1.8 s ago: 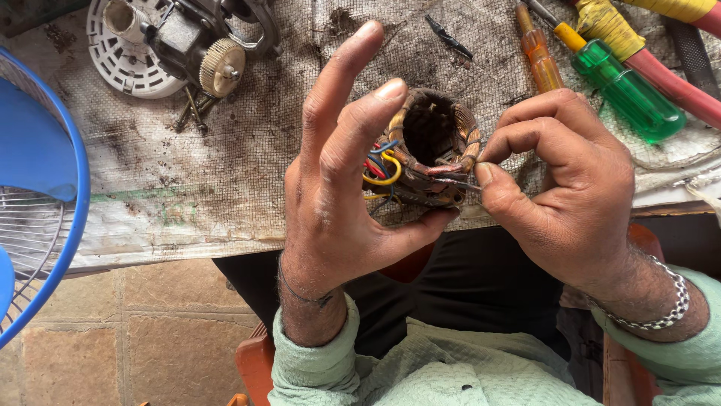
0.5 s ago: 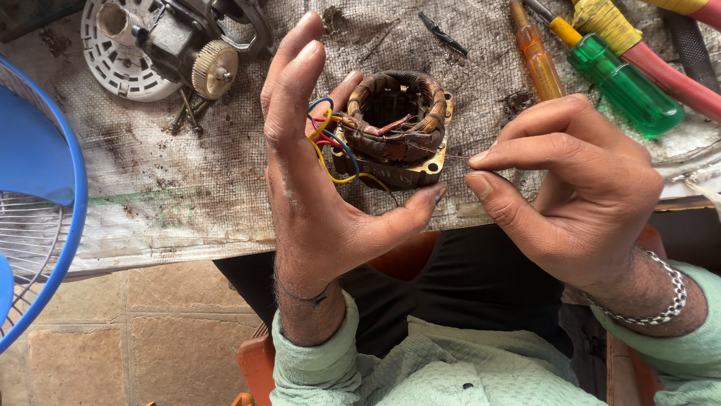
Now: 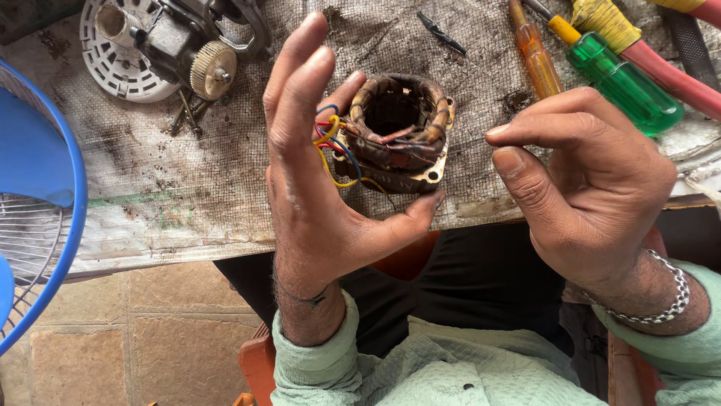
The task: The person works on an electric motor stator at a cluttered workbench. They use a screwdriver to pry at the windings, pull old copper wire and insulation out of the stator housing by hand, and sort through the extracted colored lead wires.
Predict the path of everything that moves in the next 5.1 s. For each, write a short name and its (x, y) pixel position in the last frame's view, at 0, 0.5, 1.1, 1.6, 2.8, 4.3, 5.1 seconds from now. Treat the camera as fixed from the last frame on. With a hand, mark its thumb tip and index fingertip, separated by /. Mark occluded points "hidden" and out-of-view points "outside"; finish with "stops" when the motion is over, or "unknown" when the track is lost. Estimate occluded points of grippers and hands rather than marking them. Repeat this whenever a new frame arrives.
copper-wound motor stator with colored lead wires: (394, 132) (402, 137) (405, 138) (407, 138) (409, 141) (392, 153) (398, 148)
left hand: (441, 189)/(320, 97) (445, 193)/(342, 97) (445, 192)/(351, 99) (445, 190)/(351, 101) (445, 199)/(359, 98) (394, 226)/(392, 199) (480, 231)/(431, 187)
right hand: (498, 156)/(503, 133) (515, 158)/(511, 139) (497, 157)/(497, 144) (496, 162)/(498, 145) (466, 163)/(476, 150) (475, 187)/(465, 162) (455, 175)/(465, 157)

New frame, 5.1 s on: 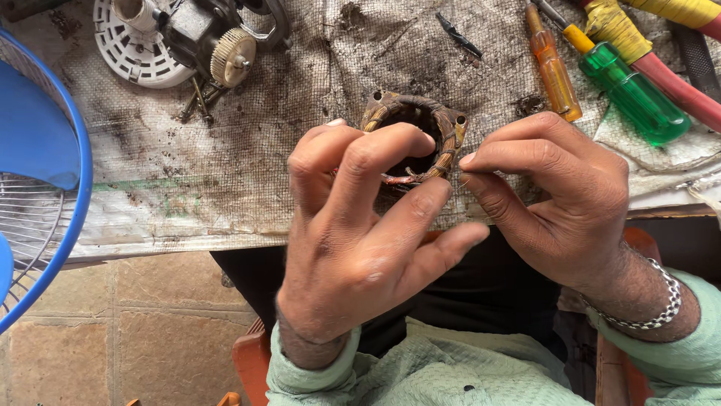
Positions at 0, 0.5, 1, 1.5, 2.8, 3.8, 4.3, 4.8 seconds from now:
copper-wound motor stator with colored lead wires: (410, 147) (410, 146) (409, 146) (409, 144) (418, 150) (423, 155) (426, 153) (432, 150)
left hand: (488, 232)/(440, 187) (449, 202)/(439, 191) (452, 199)/(437, 188) (440, 187)/(439, 183) (465, 230)/(444, 86) (456, 221)/(453, 86) (469, 225)/(461, 90) (476, 233)/(468, 97)
right hand: (463, 176)/(474, 159) (464, 177)/(478, 154) (459, 176)/(476, 164) (451, 183)/(465, 163) (469, 156)/(510, 123) (474, 167)/(538, 135) (496, 160)/(573, 131) (482, 162)/(539, 124)

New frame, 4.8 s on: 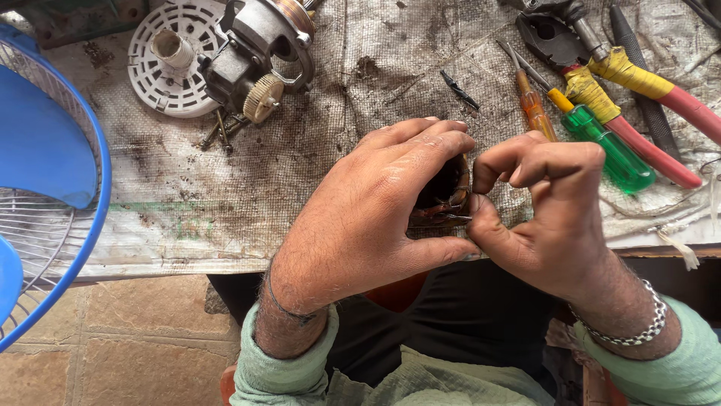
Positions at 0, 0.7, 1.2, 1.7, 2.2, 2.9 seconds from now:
left hand: (472, 265)/(466, 141) (474, 264)/(469, 134) (471, 263)/(469, 136) (470, 264)/(465, 138) (480, 249)/(471, 139) (485, 236)/(472, 146)
right hand: (477, 198)/(529, 168) (491, 201)/(541, 170) (501, 206)/(562, 171) (500, 199)/(546, 173) (538, 178)/(615, 158) (543, 171)/(600, 165)

